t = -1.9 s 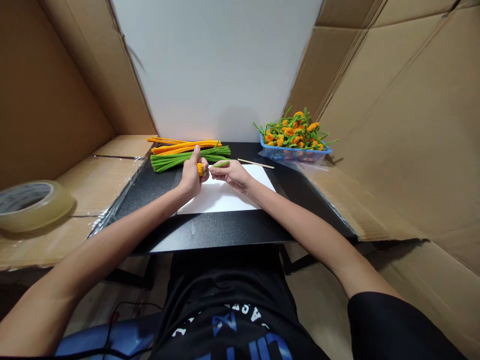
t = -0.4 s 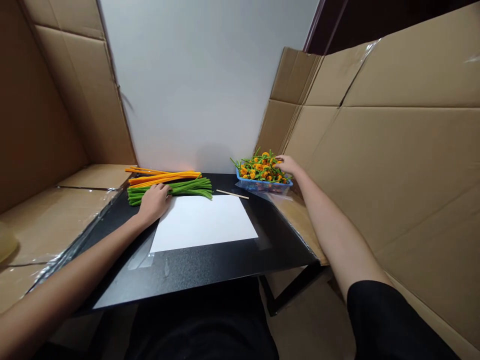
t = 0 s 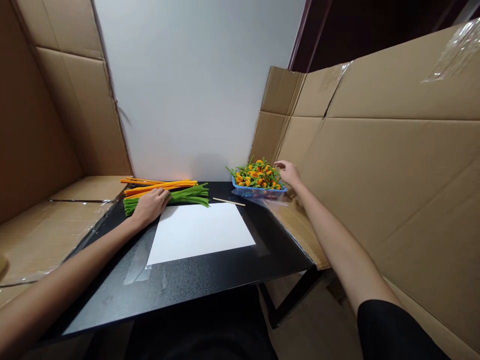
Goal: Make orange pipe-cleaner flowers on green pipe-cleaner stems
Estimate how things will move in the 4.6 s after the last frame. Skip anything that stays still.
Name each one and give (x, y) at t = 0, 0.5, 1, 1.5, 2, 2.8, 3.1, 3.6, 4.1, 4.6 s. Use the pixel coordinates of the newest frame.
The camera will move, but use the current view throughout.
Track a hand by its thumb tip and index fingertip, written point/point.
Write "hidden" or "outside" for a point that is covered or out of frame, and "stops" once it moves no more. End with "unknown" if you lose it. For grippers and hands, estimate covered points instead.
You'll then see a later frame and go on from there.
pair of orange pipe cleaners: hidden hidden hidden hidden (156, 184) (154, 169) (161, 199) (176, 200) (192, 191) (206, 192)
left hand: (170, 197)/(169, 197) (172, 201)/(175, 198) (171, 199)/(162, 192) (167, 199)/(162, 198) (168, 200)/(163, 198) (157, 182)/(152, 180) (139, 172)/(150, 179) (158, 180)/(160, 184) (173, 199)/(171, 199) (182, 203)/(181, 204)
right hand: (280, 172)/(273, 164) (187, 211)/(182, 198) (190, 199)/(189, 190) (181, 185)/(179, 182) (182, 184)/(181, 184) (172, 177)/(174, 177) (175, 211)/(181, 210) (196, 214)/(200, 214) (220, 185)/(223, 185) (225, 181)/(228, 181)

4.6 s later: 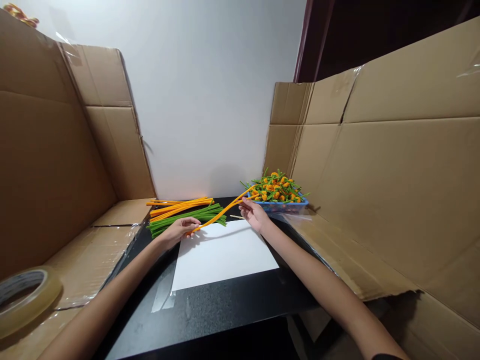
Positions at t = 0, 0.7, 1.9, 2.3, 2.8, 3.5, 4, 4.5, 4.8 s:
pair of orange pipe cleaners: (223, 212) (224, 289) (214, 222) (215, 222) (215, 222) (214, 224) stops
left hand: (201, 226)/(200, 225) (216, 221)/(213, 218) (217, 226)/(211, 220) (220, 227)/(211, 227) (219, 226)/(213, 223) stops
right hand: (241, 200)/(244, 200) (204, 243)/(205, 246) (217, 224)/(214, 225) (217, 223)/(215, 223) (216, 224)/(214, 225) stops

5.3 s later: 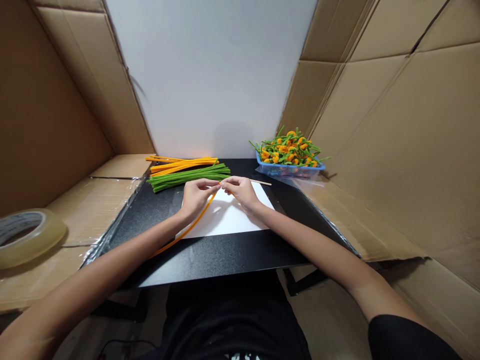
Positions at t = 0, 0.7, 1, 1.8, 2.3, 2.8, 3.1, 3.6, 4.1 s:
pair of orange pipe cleaners: (220, 185) (229, 196) (230, 199) (229, 198) (230, 198) (235, 197) (221, 194) stops
left hand: (223, 186)/(219, 184) (217, 186)/(220, 188) (217, 186)/(220, 187) (219, 188)/(220, 188) (220, 191)/(217, 191) (220, 195)/(215, 198) stops
right hand: (220, 184)/(220, 185) (219, 188)/(220, 189) (219, 188)/(221, 189) (219, 192)/(221, 191) (221, 192)/(223, 195) (222, 195)/(219, 195) stops

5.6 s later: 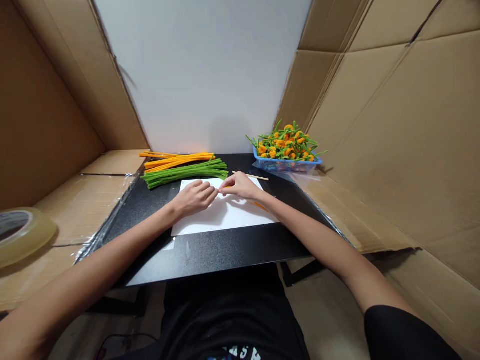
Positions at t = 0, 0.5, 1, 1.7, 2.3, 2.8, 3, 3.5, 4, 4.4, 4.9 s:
right hand: (221, 191)/(219, 194) (219, 190)/(219, 192) (221, 191)/(222, 193) (222, 196)/(222, 198) (220, 185)/(219, 188) (219, 193)/(219, 197) (221, 194)/(221, 199) (219, 190)/(221, 198) (220, 191)/(220, 196) (219, 194)/(221, 202) (224, 197)/(226, 203)

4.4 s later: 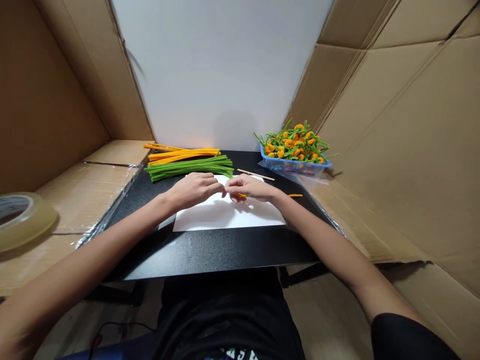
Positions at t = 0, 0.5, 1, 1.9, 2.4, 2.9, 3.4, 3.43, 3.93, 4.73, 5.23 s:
pair of orange pipe cleaners: (227, 192) (225, 192) (218, 172) (210, 157) (199, 155) (197, 156) (192, 160) (192, 160) (190, 159) (178, 159) (177, 160)
thin wooden stick: (256, 175) (256, 175) (256, 175) (268, 151) (263, 159) (260, 172) (261, 172) (261, 172) (260, 168) (238, 200) (242, 227)
left hand: (220, 189)/(221, 193) (219, 193)/(219, 196) (191, 172)/(192, 176) (163, 154)/(159, 159) (151, 158)/(149, 159) unknown
right hand: (224, 191)/(226, 199) (229, 195)/(231, 201) (246, 172)/(243, 175) (270, 161)/(270, 160) (261, 160)/(258, 160) (257, 168)/(256, 172) (256, 169)/(259, 159) (257, 168)/(259, 157) (255, 161)/(253, 163) (229, 169)/(228, 163) (228, 166)/(226, 170)

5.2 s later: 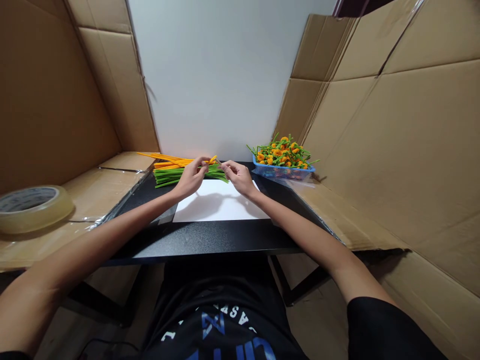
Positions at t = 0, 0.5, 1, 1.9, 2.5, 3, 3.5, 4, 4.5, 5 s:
pair of orange pipe cleaners: (180, 161) (179, 162) (179, 162) (176, 162) (177, 159) (172, 159) (171, 172) (170, 171) (165, 169) (159, 181)
thin wooden stick: (217, 161) (221, 164) (218, 164) (216, 168) (216, 205) (213, 180) (208, 169) (201, 163) (199, 203) (222, 169)
left hand: (208, 165)/(212, 163) (215, 169)/(216, 168) (219, 169)/(219, 174) (217, 166)/(213, 177) (218, 176)/(213, 187) (215, 181)/(215, 181) (217, 176)/(221, 177) (220, 175)/(222, 177) (217, 186)/(213, 189) (215, 171)/(216, 173)
right hand: (222, 165)/(221, 170) (220, 165)/(217, 163) (221, 167)/(217, 163) (217, 170)/(214, 167) (214, 178)/(212, 175) (213, 182)/(217, 183) (222, 175)/(216, 170) (224, 169)/(224, 160) (218, 189)/(217, 180) (222, 168)/(228, 166)

